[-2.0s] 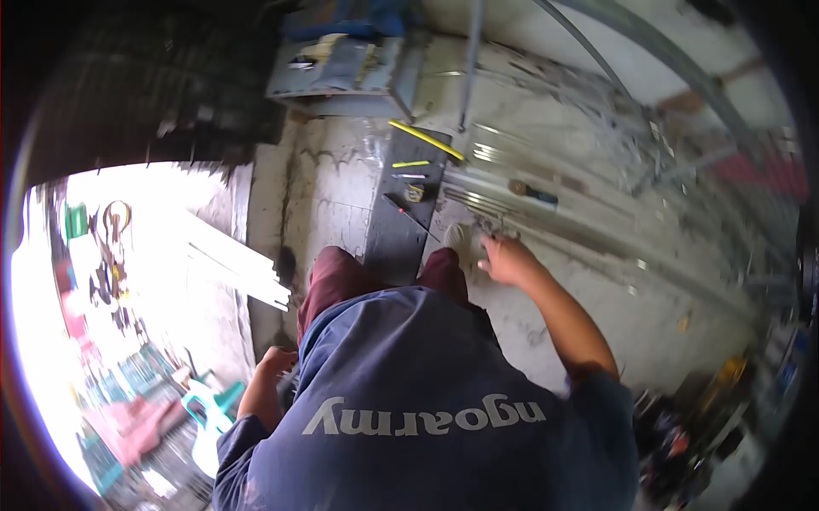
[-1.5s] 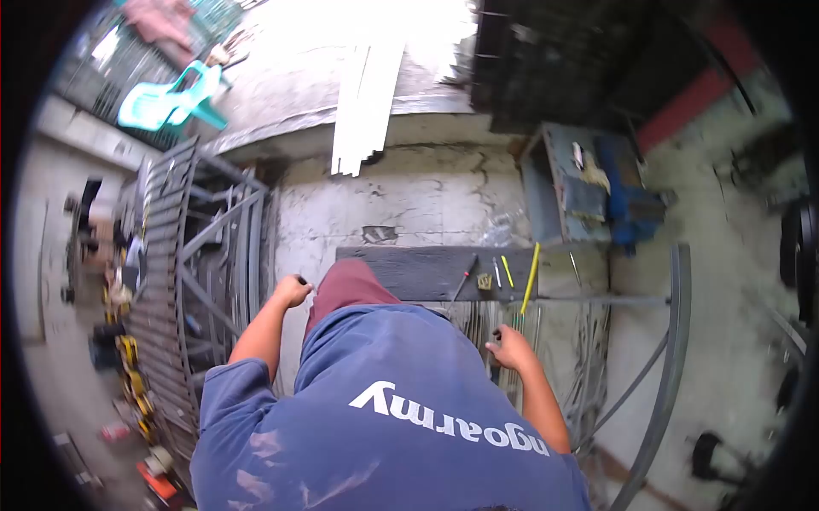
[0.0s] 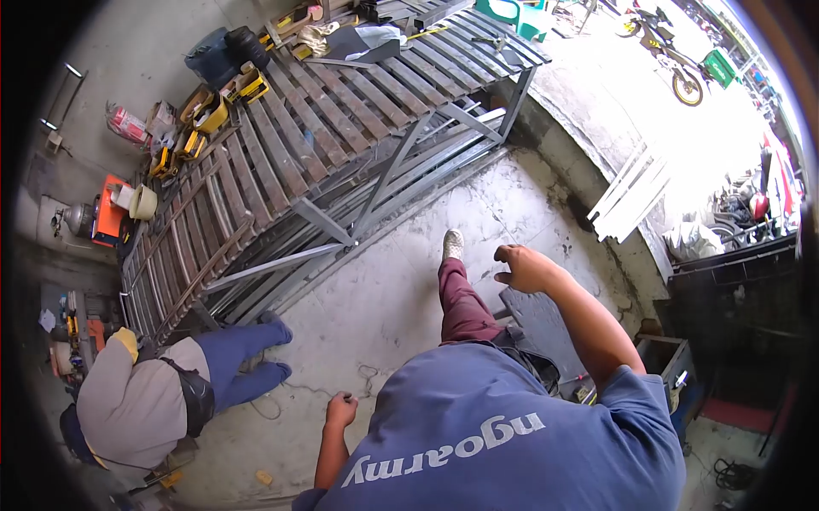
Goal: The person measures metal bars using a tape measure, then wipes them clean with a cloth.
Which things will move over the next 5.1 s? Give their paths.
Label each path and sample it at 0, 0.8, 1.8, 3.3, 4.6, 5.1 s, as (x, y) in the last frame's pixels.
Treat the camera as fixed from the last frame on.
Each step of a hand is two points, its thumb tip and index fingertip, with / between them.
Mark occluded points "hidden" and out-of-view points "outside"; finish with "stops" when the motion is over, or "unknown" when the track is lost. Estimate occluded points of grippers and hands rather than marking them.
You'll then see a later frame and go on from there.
locking pliers: (493, 45) (483, 26) (481, 47) (406, 84) stops
yellow container of drill bits: (247, 84) (247, 84) (247, 84) (256, 78) (507, 48) (482, 31)
left hand: (357, 399)/(349, 396) (372, 303)/(367, 316) (295, 69)/(295, 59) (259, 85)/(258, 84) (469, 58)/(476, 45) (435, 64)/(433, 49)
right hand: (499, 278)/(500, 259) (493, 45)/(508, 42) (508, 65)/(498, 65) (412, 85)/(422, 64) (518, 46)/(516, 49) (493, 30)/(490, 34)

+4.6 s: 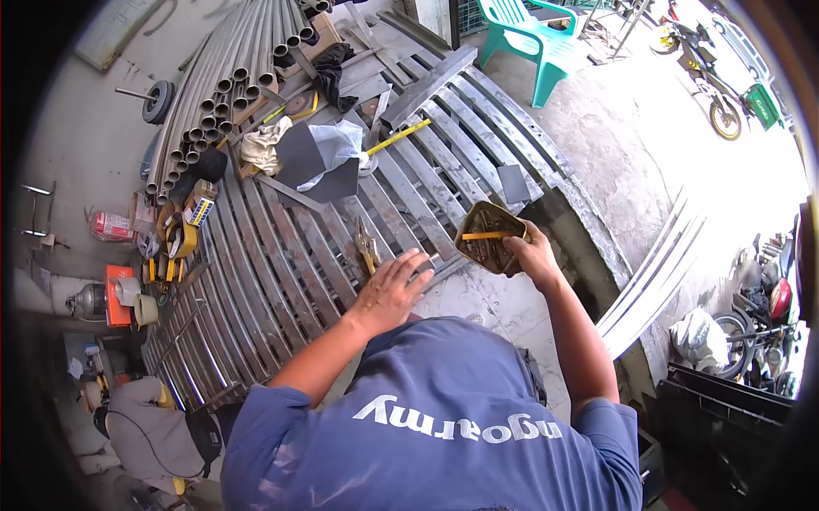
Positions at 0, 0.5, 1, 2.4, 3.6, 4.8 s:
yellow container of drill bits: (491, 238) (471, 154) (475, 122) stops
left hand: (418, 296)/(430, 274) (375, 295)/(373, 266) (341, 128)/(340, 115) (292, 81)/(284, 85) (260, 88)/(247, 87) (398, 140)/(388, 133)
right hand: (509, 240)/(509, 227) (487, 154)/(485, 155) (468, 126)/(489, 114) (432, 164)/(436, 146) (434, 171)/(438, 155) (491, 120)/(516, 130)

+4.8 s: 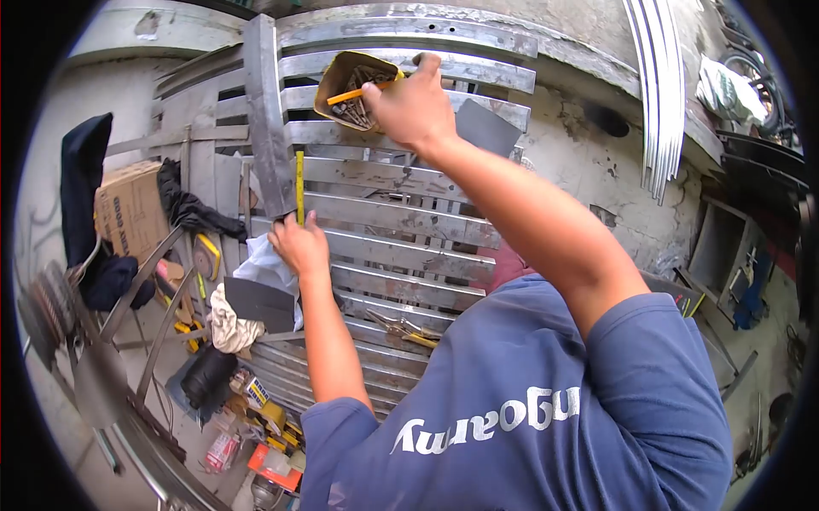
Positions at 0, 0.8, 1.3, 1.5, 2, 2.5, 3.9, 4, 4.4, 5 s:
yellow ruler: (299, 187) (305, 206) (463, 125) (591, 85) (647, 105) (651, 71) (436, 124) stops
flat metal strip: (244, 198) (244, 198) (244, 198) (244, 198) (259, 199) (284, 246) (415, 257) stops
left hand: (310, 213)/(294, 217) (334, 248)/(350, 241) (434, 218)/(404, 199) (325, 231)/(301, 232) (300, 229)/(288, 240) (312, 290)/(317, 292) (456, 378)/(436, 381) (460, 392)/(441, 394) (422, 415)/(411, 412) (493, 412)/(497, 409)
right hand: (379, 92)/(425, 67) (384, 115)/(410, 66) (541, 167)/(529, 180) (635, 138)/(623, 146) (673, 149)/(663, 157) (679, 119)/(669, 124) (518, 127)/(513, 130) (525, 121)/(523, 126) (529, 300)/(523, 290) (630, 403)/(634, 386)

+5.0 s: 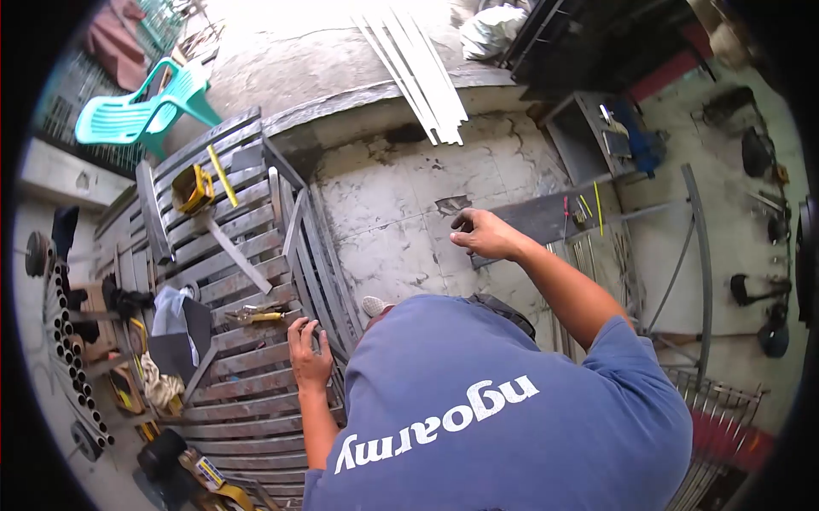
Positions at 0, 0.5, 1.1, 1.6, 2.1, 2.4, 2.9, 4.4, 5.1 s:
locking pliers: (253, 316) (253, 316) (253, 316) (253, 316) (253, 316) (253, 316) (250, 316) hidden (159, 339)
yellow container of drill bits: (193, 189) (193, 189) (193, 189) (193, 189) (193, 189) (193, 189) (193, 189) (191, 192) (134, 266)
flat metal strip: (237, 255) (237, 255) (237, 255) (237, 255) (237, 255) (237, 255) (237, 255) (221, 241) (197, 286)
left hand: (321, 334)/(314, 323) (473, 311)/(477, 295) (431, 321)/(423, 308) (369, 239)/(361, 228) (336, 244)/(329, 240) (283, 253)/(270, 252) (273, 304)/(263, 330) (246, 266)/(231, 273) (211, 303)/(212, 317)
right hand: (453, 236)/(457, 229) (577, 354)/(575, 358) (562, 384)/(557, 386) (554, 293)/(552, 296) (529, 209)/(530, 213) (485, 145)/(487, 148) (377, 113)/(380, 112) (190, 184)/(198, 188) (128, 261)/(136, 263)

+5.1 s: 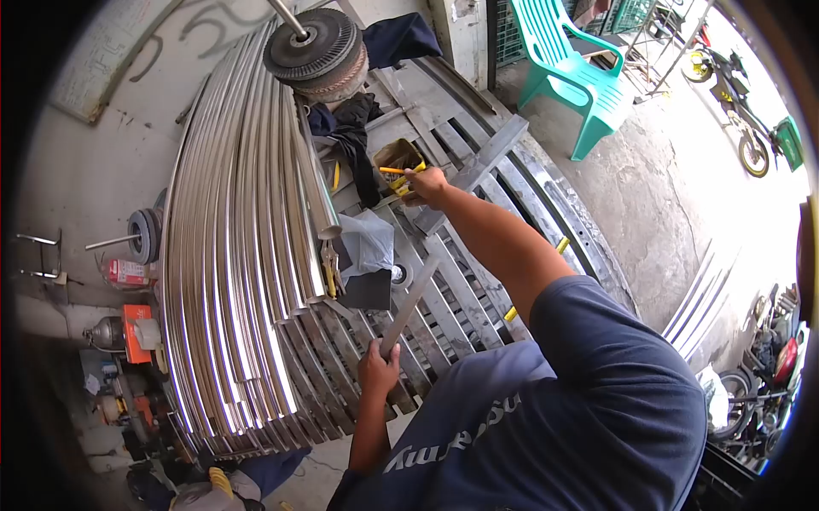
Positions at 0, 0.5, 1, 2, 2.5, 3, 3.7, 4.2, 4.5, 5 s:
flat metal strip: (409, 304) (352, 224) hidden hidden hidden hidden hidden hidden hidden hidden
left hand: (397, 346)/(383, 341) (348, 256)/(327, 243) (532, 390)/(550, 386) (530, 479)/(540, 470) (601, 392)/(610, 381) (622, 396)/(625, 388) (636, 439)/(638, 433) (649, 482)/(653, 477) (666, 486)/(668, 481) (687, 466)/(690, 461)
right hand: (404, 170)/(407, 178) (593, 313)/(598, 304) (580, 491)/(590, 482) outside outside outside outside outside outside unknown

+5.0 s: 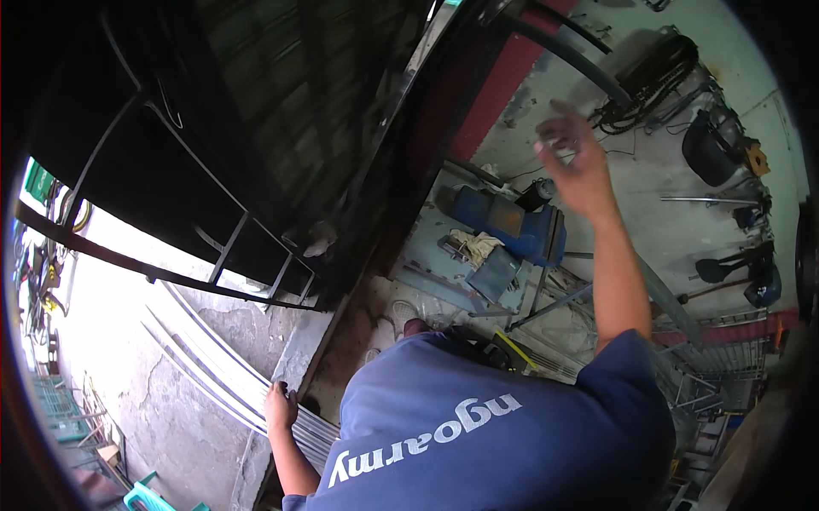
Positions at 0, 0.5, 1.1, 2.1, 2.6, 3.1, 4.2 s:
left hand: (293, 393)/(286, 388) (353, 408)/(344, 408) (364, 422)/(353, 424) (377, 447)/(370, 451) (361, 396)/(352, 393) (353, 317)/(349, 312) (375, 327)/(377, 318)
right hand: (541, 141)/(553, 105) outside outside outside outside (619, 90)/(619, 61) (714, 334)/(720, 327)

